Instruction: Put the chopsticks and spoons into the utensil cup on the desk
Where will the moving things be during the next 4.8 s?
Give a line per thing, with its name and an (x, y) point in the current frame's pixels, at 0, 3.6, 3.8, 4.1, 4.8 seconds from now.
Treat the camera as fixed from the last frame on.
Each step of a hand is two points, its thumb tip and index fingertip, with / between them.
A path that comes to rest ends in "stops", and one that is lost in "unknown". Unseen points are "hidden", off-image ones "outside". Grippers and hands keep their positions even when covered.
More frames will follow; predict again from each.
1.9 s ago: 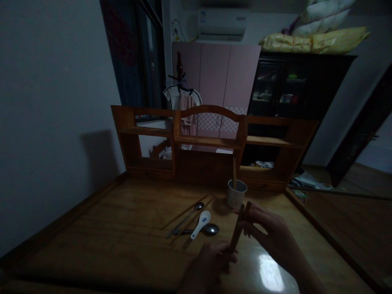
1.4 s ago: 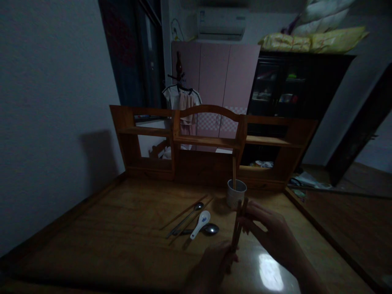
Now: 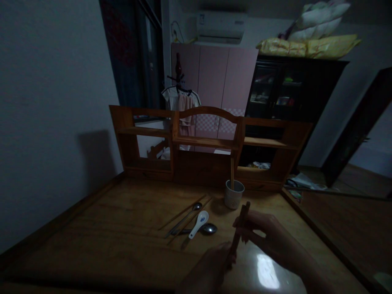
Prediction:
pair of wooden chopsticks: (239, 229) (240, 177) stops
pair of wooden chopsticks: (186, 213) (186, 213) (186, 213) (186, 213) (192, 204)
left hand: (234, 253)/(239, 260) (211, 256)/(206, 251) (210, 252)/(206, 266) (184, 216)/(183, 219) (184, 208)/(183, 212)
right hand: (240, 230)/(236, 230) (259, 175)/(256, 180) (258, 186)/(256, 188) (261, 196)/(259, 193) (259, 199)/(258, 194)

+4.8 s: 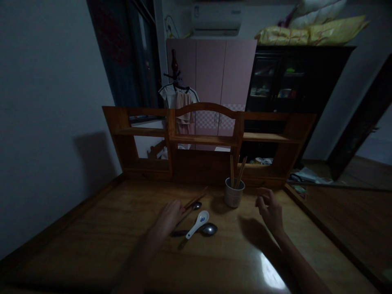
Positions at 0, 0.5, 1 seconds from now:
left hand: (183, 209)/(182, 212) (177, 214)/(177, 213) unknown

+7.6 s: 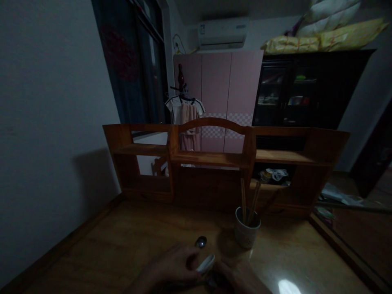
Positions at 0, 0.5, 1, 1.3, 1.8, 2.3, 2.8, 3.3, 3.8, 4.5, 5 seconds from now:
large metal spoon: hidden hidden hidden (213, 273) (260, 221) (245, 204) (240, 211) stops
long thin metal spoon: (197, 247) (197, 247) (195, 249) (194, 249) (188, 250) (186, 254) (186, 256) (185, 257) (185, 257) (197, 246) (270, 224)
left hand: (198, 276)/(195, 269) (203, 268)/(196, 264) (199, 249)/(195, 246) (191, 249)/(191, 253) (189, 251)/(192, 252) (191, 247)/(190, 255) (190, 248)/(190, 254) (190, 247)/(189, 253) (191, 246)/(190, 251) (199, 245)/(202, 245) (194, 233)/(196, 252)

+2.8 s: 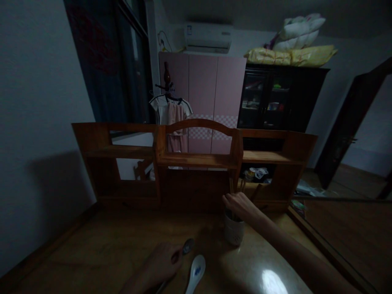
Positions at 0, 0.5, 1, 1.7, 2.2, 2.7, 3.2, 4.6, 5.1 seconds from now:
long thin metal spoon: (175, 265) (174, 266) (174, 266) (187, 252) (258, 222) (253, 205) stops
white ceramic spoon: (195, 274) (195, 274) (195, 274) (195, 274) (195, 274) (195, 274) (195, 274) (193, 282) (203, 271)
left hand: (180, 255)/(179, 263) (179, 254)/(178, 261) (180, 253)/(179, 259) (189, 251)/(192, 250) (184, 239)/(186, 258) (188, 244)/(187, 263) (187, 243)/(187, 265) (199, 263)/(194, 250) (199, 247)/(203, 238)
right hand: (230, 202)/(226, 203) (235, 203)/(227, 203) (240, 197)/(229, 187) (200, 233)/(198, 237) (261, 187)/(270, 191) (267, 195)/(271, 197) (244, 214)/(250, 220) (249, 267)/(241, 256) (249, 264)/(240, 266)

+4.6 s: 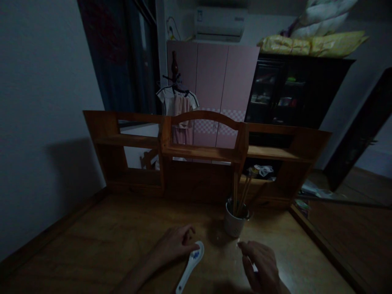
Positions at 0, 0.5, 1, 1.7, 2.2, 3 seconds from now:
white ceramic spoon: (192, 264) (201, 255) (214, 201) (237, 203) (233, 213) (233, 213)
left hand: (198, 248)/(194, 236) (199, 234)/(203, 226) (206, 202)/(207, 198) (245, 208)/(238, 201) (239, 217)/(232, 213) (238, 208)/(240, 207)
right hand: (246, 256)/(239, 246) (246, 253)/(237, 254) (250, 244)/(242, 252) (246, 245)/(240, 255) (240, 246)/(235, 257) (237, 245)/(237, 260)

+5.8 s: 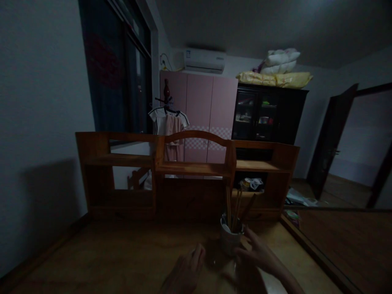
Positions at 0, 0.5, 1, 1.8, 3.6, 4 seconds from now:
white utensil cup: (231, 236) (231, 234) (231, 235) (231, 235) (216, 258) (206, 263)
left hand: (191, 267)/(206, 254) (204, 263)/(210, 261) (205, 264)/(210, 265) (207, 266)/(213, 267) (205, 260)/(205, 233) (207, 263)/(212, 250)
right hand: (239, 250)/(237, 228) (228, 244)/(232, 223) (226, 247)/(232, 224) (227, 247)/(231, 227) (211, 283)/(211, 248) (209, 289)/(208, 245)

